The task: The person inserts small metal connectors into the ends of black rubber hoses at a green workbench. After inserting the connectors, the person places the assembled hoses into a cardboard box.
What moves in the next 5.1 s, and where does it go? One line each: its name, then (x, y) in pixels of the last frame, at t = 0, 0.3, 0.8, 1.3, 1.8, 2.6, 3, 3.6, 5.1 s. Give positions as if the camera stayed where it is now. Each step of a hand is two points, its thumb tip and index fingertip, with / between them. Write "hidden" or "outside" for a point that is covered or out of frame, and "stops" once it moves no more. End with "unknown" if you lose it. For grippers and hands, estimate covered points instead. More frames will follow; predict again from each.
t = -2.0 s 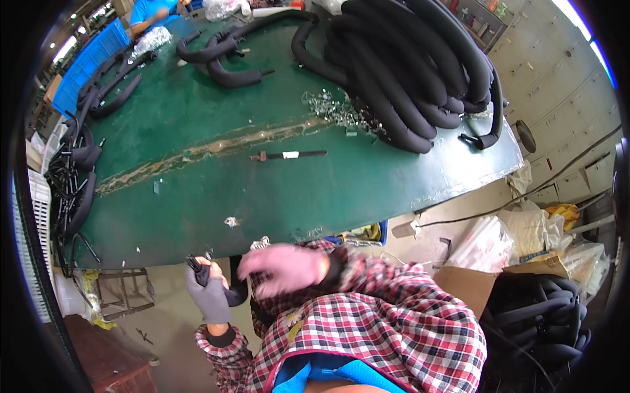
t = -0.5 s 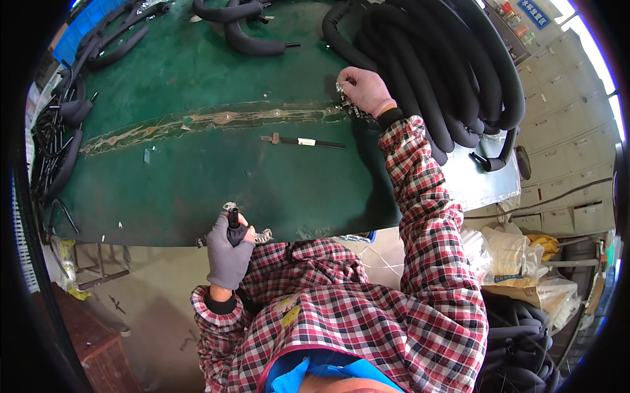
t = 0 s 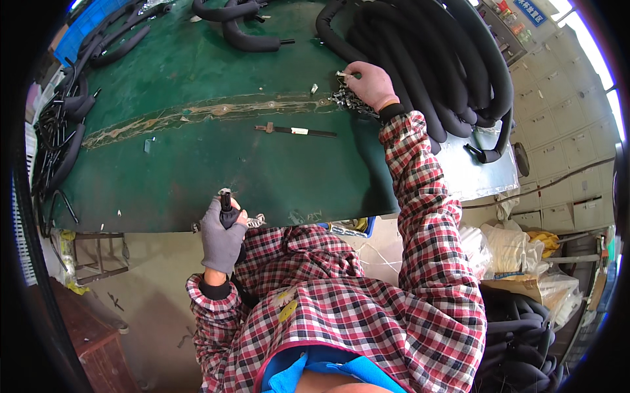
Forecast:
black foam-covered hose: (229, 218) (227, 221) (234, 254) (226, 242) (227, 253) (242, 231) (244, 225) (239, 221) (239, 242)
flat metal insertion tool with black handle: (297, 131) (297, 131) (297, 131) (297, 131) (297, 131) (297, 131) (297, 131) (297, 131) (284, 166)
small metal connector: (341, 75) (291, 131) (224, 216) hidden hidden (234, 198) (237, 198) hidden (242, 216)
left hand: (243, 215)/(236, 210) (239, 217)/(235, 208) (222, 215)/(210, 212) (240, 235)/(226, 226) (239, 246)/(230, 240) (251, 223)/(242, 219) (257, 219)/(245, 209) (252, 215)/(241, 209) (247, 243)/(231, 230)
right hand: (346, 77)/(346, 76) (298, 136)/(299, 137) (234, 222)/(232, 218) (239, 224)/(227, 230) (246, 229)/(222, 239) (238, 191)/(228, 196) (240, 193)/(232, 198) (242, 189)/(226, 190) (289, 167)/(286, 161)

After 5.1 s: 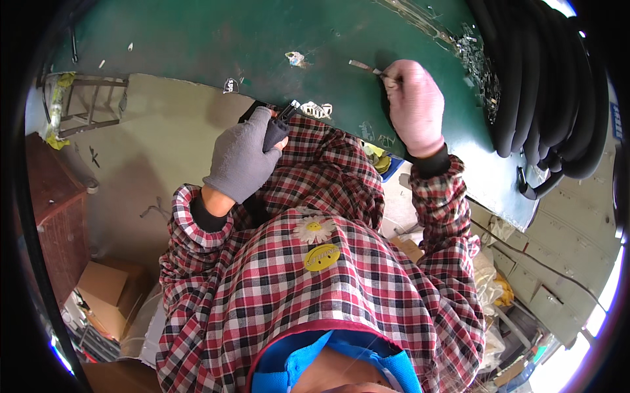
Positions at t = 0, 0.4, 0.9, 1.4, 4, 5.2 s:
flat metal insertion tool with black handle: (387, 76) (335, 99) (334, 96) (324, 100) (398, 36) (398, 36)
small metal connector: (294, 104) (302, 107) (306, 114) hidden hidden hidden
left hand: (284, 140)/(271, 115) (285, 145)/(273, 119) (286, 150)/(278, 122) (284, 151)/(277, 121) outside outside
right hand: (386, 78)/(387, 71) (333, 102)/(339, 98) (328, 101)/(339, 95) (318, 105)/(330, 99) (547, 81)/(554, 74) (405, 58)/(402, 47)

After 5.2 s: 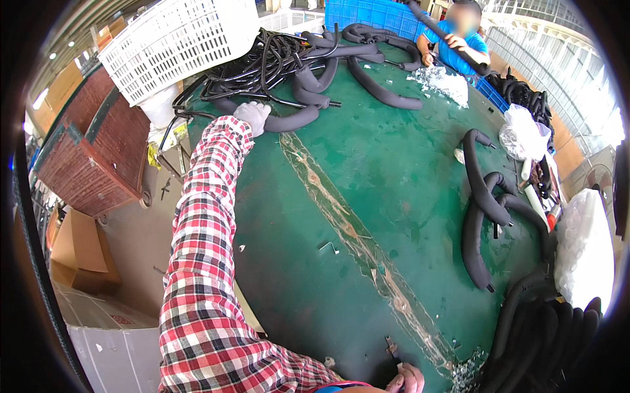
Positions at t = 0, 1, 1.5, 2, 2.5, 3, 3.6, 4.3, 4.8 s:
black foam-covered hose: (268, 123) hidden outside (311, 387) outside outside outside outside outside
small metal connector: hidden hidden hidden hidden outside outside (299, 385) (327, 392) outside
left hand: (259, 127)/(263, 114) outside outside/(259, 375) (302, 371)/(318, 354) (298, 382)/(315, 365) (289, 384)/(294, 363) (293, 388)/(298, 367) outside/(298, 377) outside/(319, 376)
right hand: (402, 373)/(405, 367) outside/(423, 364) outside/(277, 374) outside outside outside (305, 392)/(303, 379) outside/(294, 385) outside/(353, 385)

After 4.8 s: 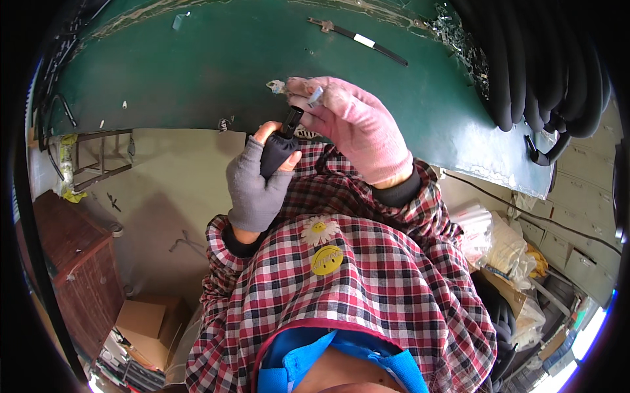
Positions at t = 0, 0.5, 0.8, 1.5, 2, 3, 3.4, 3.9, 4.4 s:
black foam-covered hose: (278, 153) (292, 160) (296, 162) (294, 144) (264, 157) (274, 167) (278, 170) (275, 166) (185, 240)
flat metal insertion tool with black handle: (361, 39) (361, 39) (361, 39) (361, 39) (349, 47) (333, 106) (334, 108) (322, 114) (377, 45)
small metal connector: (315, 96) (316, 117) (318, 110) (322, 99) (288, 115) (299, 127) (303, 131) hidden hidden
left hand: (296, 153)/(276, 120) (303, 158)/(287, 126) (306, 158)/(291, 127) (305, 143)/(289, 108) (282, 156)/(272, 122) (288, 170)/(282, 129) (285, 173)/(285, 132) (283, 166)/(284, 127) (134, 265)/(117, 235)
right hand: (335, 91)/(305, 84) (334, 108)/(311, 100) (332, 118)/(318, 112) (357, 81)/(329, 85) (352, 46)/(352, 37) (326, 113)/(334, 104) (324, 113)/(334, 104) (311, 114)/(326, 113) (339, 84)/(345, 64)

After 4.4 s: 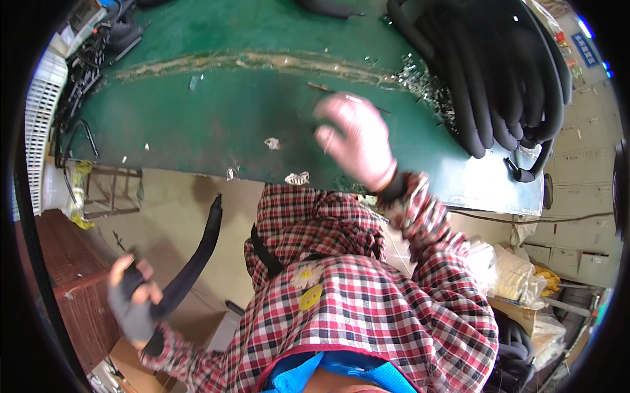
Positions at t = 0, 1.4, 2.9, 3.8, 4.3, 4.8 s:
black foam-covered hose: (189, 275) (247, 214) (261, 218) (272, 220) (269, 226) (274, 223)
small metal connector: hidden hidden hidden (296, 178) (301, 176) (283, 184)
left hand: (139, 288)/(125, 261) (297, 219)/(289, 213) (283, 218)/(278, 214) (297, 231)/(270, 191) (283, 226)/(266, 206) (286, 224)/(274, 212)
right hand: (324, 137)/(328, 119) (368, 76)/(369, 78) (283, 220)/(275, 208) (306, 187)/(299, 180) (313, 175)/(293, 169) (293, 175)/(275, 180)

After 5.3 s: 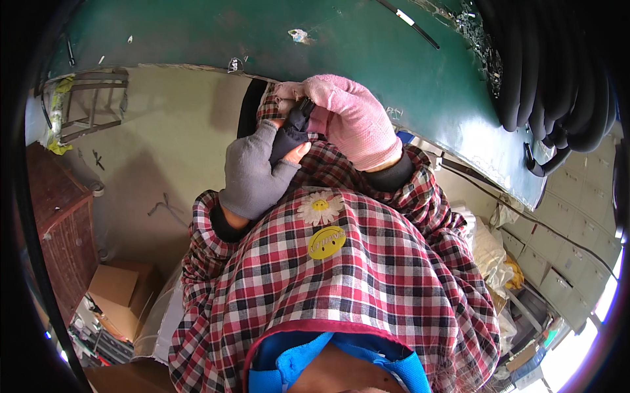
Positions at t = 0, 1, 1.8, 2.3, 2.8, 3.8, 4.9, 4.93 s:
black foam-covered hose: (287, 142) (260, 130) (268, 125) (274, 132) (281, 134) (270, 114) outside hidden
flat metal insertion tool with black handle: (403, 16) (394, 8) (342, 69) (346, 78) (347, 83) (319, 75) (376, 16) (376, 16)
small metal connector: (295, 87) (290, 87) (303, 86) (309, 97) hidden hidden hidden hidden
left hand: (304, 146)/(285, 131) (278, 133)/(265, 105) (282, 129)/(272, 97) (286, 140)/(276, 105) (289, 140)/(284, 106) (280, 124)/(274, 97) unknown
right hand: (317, 84)/(301, 93) (386, 7)/(387, 1) (333, 76)/(333, 70) (337, 81)/(338, 77) (338, 86)/(346, 80) (314, 82)/(333, 86) (545, 120)/(568, 109) (567, 123)/(587, 113)

